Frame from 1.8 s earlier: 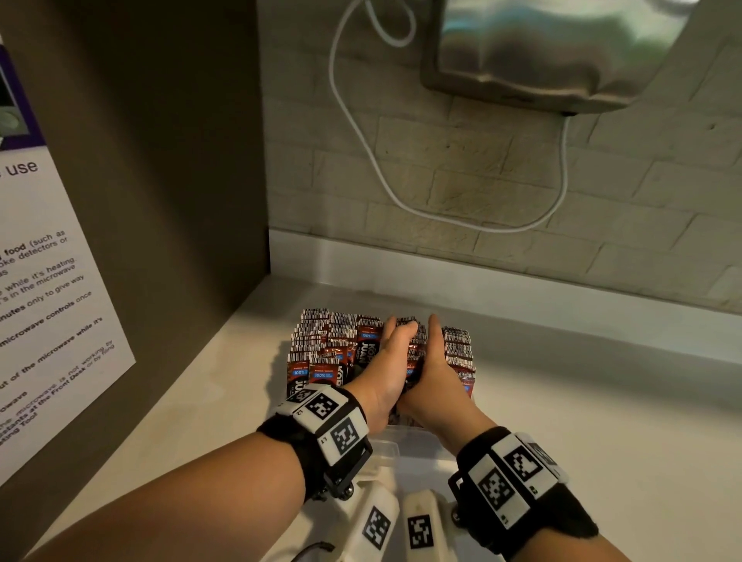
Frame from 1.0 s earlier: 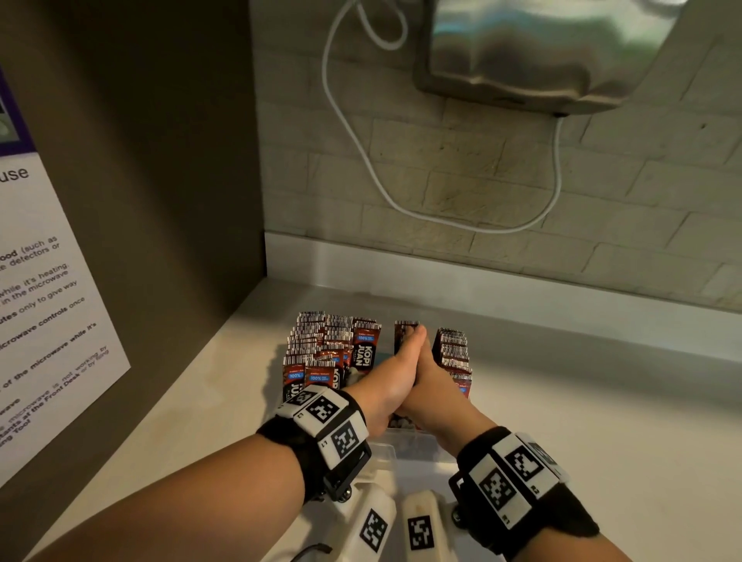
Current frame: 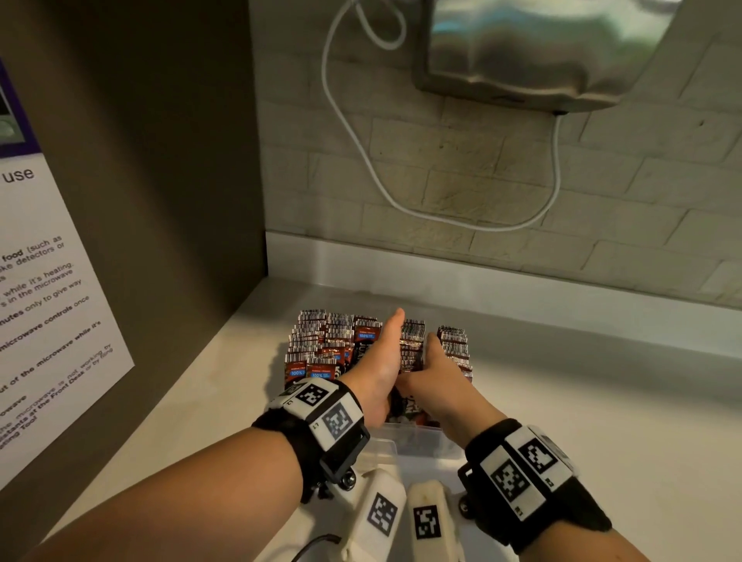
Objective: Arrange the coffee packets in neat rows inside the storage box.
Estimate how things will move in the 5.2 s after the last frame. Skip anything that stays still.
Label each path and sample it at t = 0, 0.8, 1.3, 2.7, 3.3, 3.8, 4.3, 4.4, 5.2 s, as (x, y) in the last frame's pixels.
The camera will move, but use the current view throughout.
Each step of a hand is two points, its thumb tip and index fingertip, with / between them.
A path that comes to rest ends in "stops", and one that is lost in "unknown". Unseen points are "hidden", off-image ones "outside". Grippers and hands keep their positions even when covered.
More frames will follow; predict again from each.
bunch of red and black coffee packets: (329, 353) (329, 353) (329, 353) (329, 353) (329, 353) (329, 353) (329, 353) (329, 353) (320, 365)
row of red and black coffee packets: (412, 357) (411, 360) (411, 364) (407, 366) (407, 366) (411, 368) (376, 366) stops
left hand: (407, 306)/(396, 337) (407, 306)/(412, 331) (409, 363)/(386, 326) (462, 311)/(467, 354) (404, 299)/(395, 307) (402, 306)/(396, 333) (373, 277)/(381, 276) (337, 287)/(344, 271) (311, 377)/(291, 300)
right hand: (394, 383)/(433, 330) (415, 384)/(425, 330) (439, 379)/(431, 379) (438, 424)/(449, 378) (438, 382)/(434, 391) (417, 399)/(416, 408) (425, 343)/(423, 343) (413, 315)/(404, 311) (333, 357)/(349, 341)

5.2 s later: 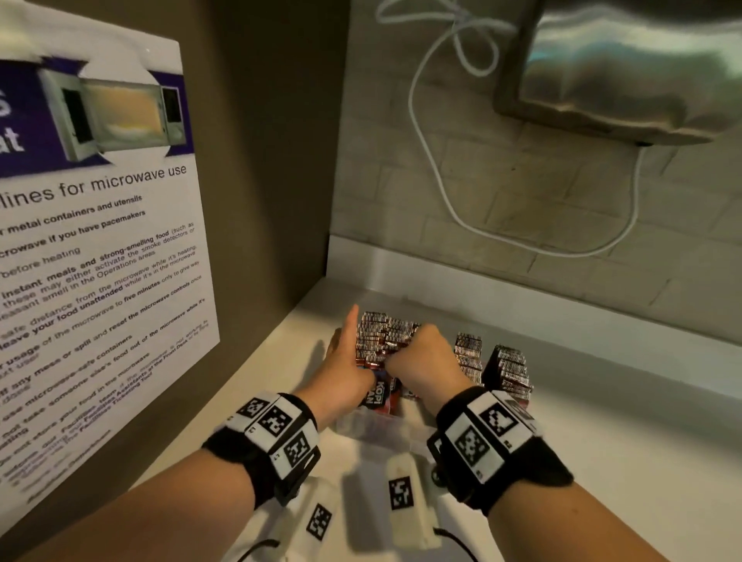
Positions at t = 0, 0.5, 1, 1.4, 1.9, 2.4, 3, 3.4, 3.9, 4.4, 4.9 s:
bunch of red and black coffee packets: (386, 365) (385, 363) (385, 366) (388, 367) (389, 375) (389, 375) (422, 342) (402, 357) (363, 348) (317, 363) (320, 376)
left hand: (368, 376)/(357, 301) (358, 365)/(380, 321) (356, 365)/(376, 325) (356, 364)/(378, 326) (359, 360)/(383, 339) (357, 363)/(382, 341) (359, 354)/(384, 332) (417, 365)/(416, 318) (364, 324)/(381, 322) (323, 350)/(333, 349) (323, 360)/(337, 363)
right hand: (392, 360)/(407, 347) (374, 388)/(393, 320) (369, 382)/(389, 335) (386, 375)/(393, 336) (390, 370)/(387, 347) (391, 371)/(378, 358) (432, 324)/(432, 308) (391, 337)/(390, 313) (336, 331)/(332, 326) (376, 398)/(369, 394) (364, 388)/(365, 395)

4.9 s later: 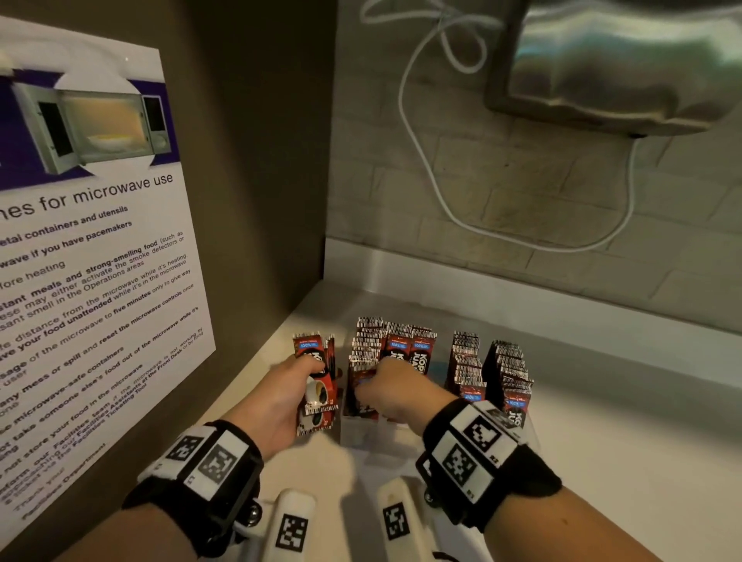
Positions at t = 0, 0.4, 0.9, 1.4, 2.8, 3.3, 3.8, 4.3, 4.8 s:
bunch of red and black coffee packets: (315, 381) (292, 317) (336, 349) (327, 348) (419, 367) (427, 367) (423, 369) (415, 372) (414, 369)
left hand: (320, 365)/(334, 367) (299, 303)/(311, 303) (338, 329)/(354, 336) (334, 327)/(348, 329) (432, 363)/(439, 351) (444, 347)/(461, 363) (428, 351)/(452, 367) (421, 353)/(441, 369) (421, 351)/(438, 365)
right hand: (362, 391)/(364, 399) (422, 325)/(412, 305) (398, 334)/(392, 324) (422, 274)/(419, 271) (425, 356)/(398, 351) (421, 375)/(406, 367) (415, 373)/(406, 365) (410, 372)/(399, 373) (409, 373)/(395, 366)

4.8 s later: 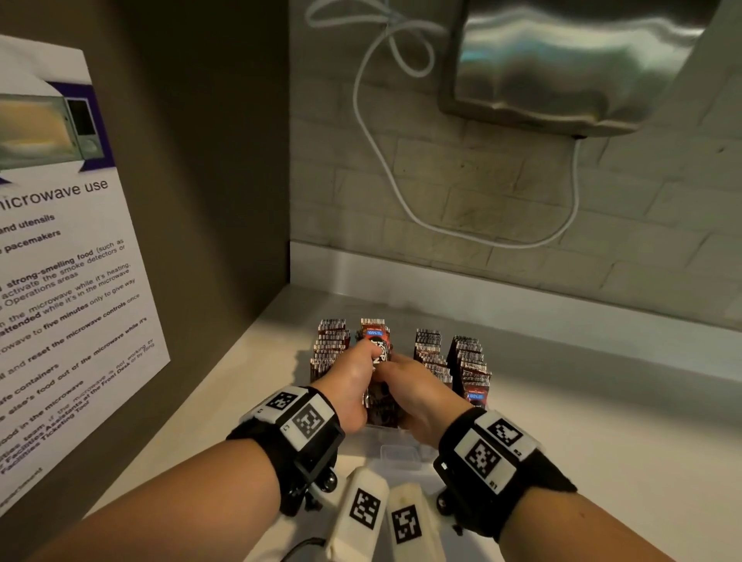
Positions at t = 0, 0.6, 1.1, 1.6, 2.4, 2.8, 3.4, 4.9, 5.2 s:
bunch of red and black coffee packets: (377, 369) (373, 358) (383, 361) (383, 361) (381, 358) (379, 355) (379, 350) (376, 359) (376, 359)
row of red and black coffee packets: (329, 348) (329, 348) (329, 348) (329, 348) (329, 348) (329, 348) (329, 348) (329, 348) (325, 366)
left hand: (383, 351)/(400, 364) (378, 360)/(370, 344) (383, 364)/(398, 363) (394, 372)/(406, 370) (380, 377)/(398, 363) (375, 381)/(397, 355) (378, 383)/(393, 358) (355, 295)/(368, 311) (319, 394)/(322, 380)
right hand: (371, 373)/(358, 367) (367, 379)/(377, 340) (358, 387)/(363, 361) (366, 404)/(365, 383) (368, 394)/(400, 313) (375, 404)/(384, 325) (367, 383)/(404, 317) (374, 369)/(400, 299) (324, 372)/(336, 340)

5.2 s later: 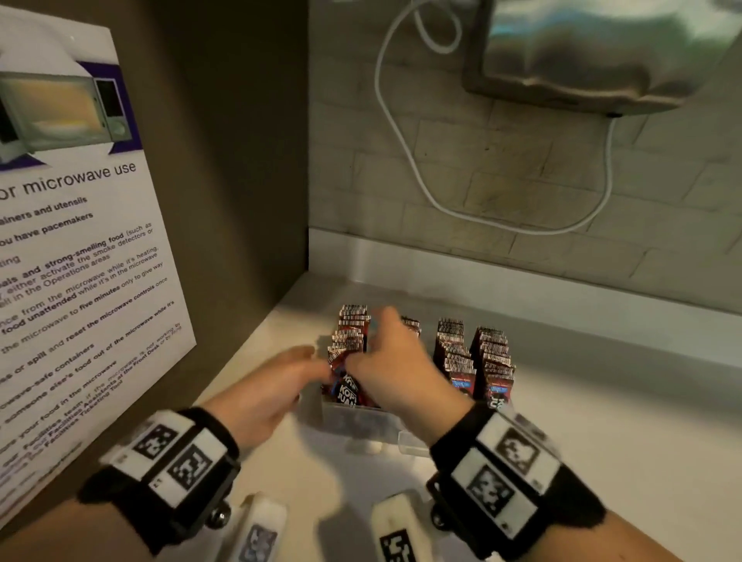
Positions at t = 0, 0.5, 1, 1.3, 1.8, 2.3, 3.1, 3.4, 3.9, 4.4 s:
bunch of red and black coffee packets: (410, 329) (410, 329) (410, 329) (410, 329) (410, 329) (410, 329) (412, 366) (411, 364) (411, 362) (406, 361)
row of red and black coffee packets: (349, 351) (350, 342) (349, 343) (349, 341) (348, 341) (350, 340) (355, 337) stops
left hand: (343, 378)/(345, 365) (340, 367)/(358, 348) (337, 356)/(360, 331) (338, 360)/(359, 342) (347, 348)/(366, 339) (348, 352)/(368, 349) (404, 304)/(408, 309) (395, 310)/(388, 306) (399, 300)/(432, 337) (398, 297)/(430, 335)
right hand: (347, 358)/(358, 326) (338, 367)/(369, 340) (333, 365)/(332, 351) (331, 361)/(352, 345) (328, 366)/(355, 337) (334, 371)/(368, 318) (412, 375)/(418, 359) (413, 378)/(416, 352) (395, 373)/(402, 337) (382, 340)/(384, 329)

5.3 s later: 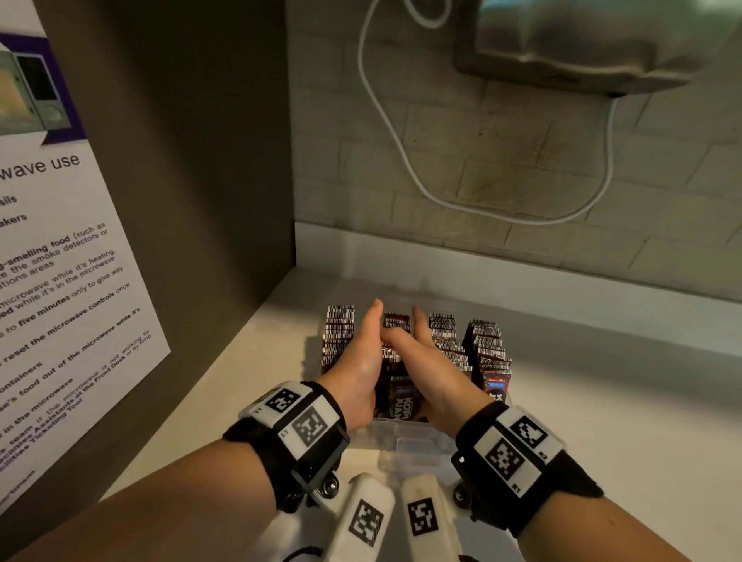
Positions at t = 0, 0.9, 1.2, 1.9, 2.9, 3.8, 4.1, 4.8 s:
bunch of red and black coffee packets: (398, 367) (392, 341) stops
row of red and black coffee packets: (448, 343) (448, 343) (448, 343) (451, 369) (448, 366) (448, 370) (450, 376) hidden
left hand: (393, 301)/(418, 337) (389, 292)/(399, 314) (395, 278)/(410, 290) (449, 306)/(477, 342) (451, 300)/(478, 341) (449, 301)/(474, 346) (468, 281)/(479, 310) (378, 291)/(383, 291)
right hand: (372, 328)/(407, 304) (404, 292)/(401, 305) (495, 310)/(482, 314) (452, 391)/(445, 384) (431, 323)/(418, 336) (426, 317)/(425, 340) (458, 296)/(445, 311) (403, 298)/(400, 303)

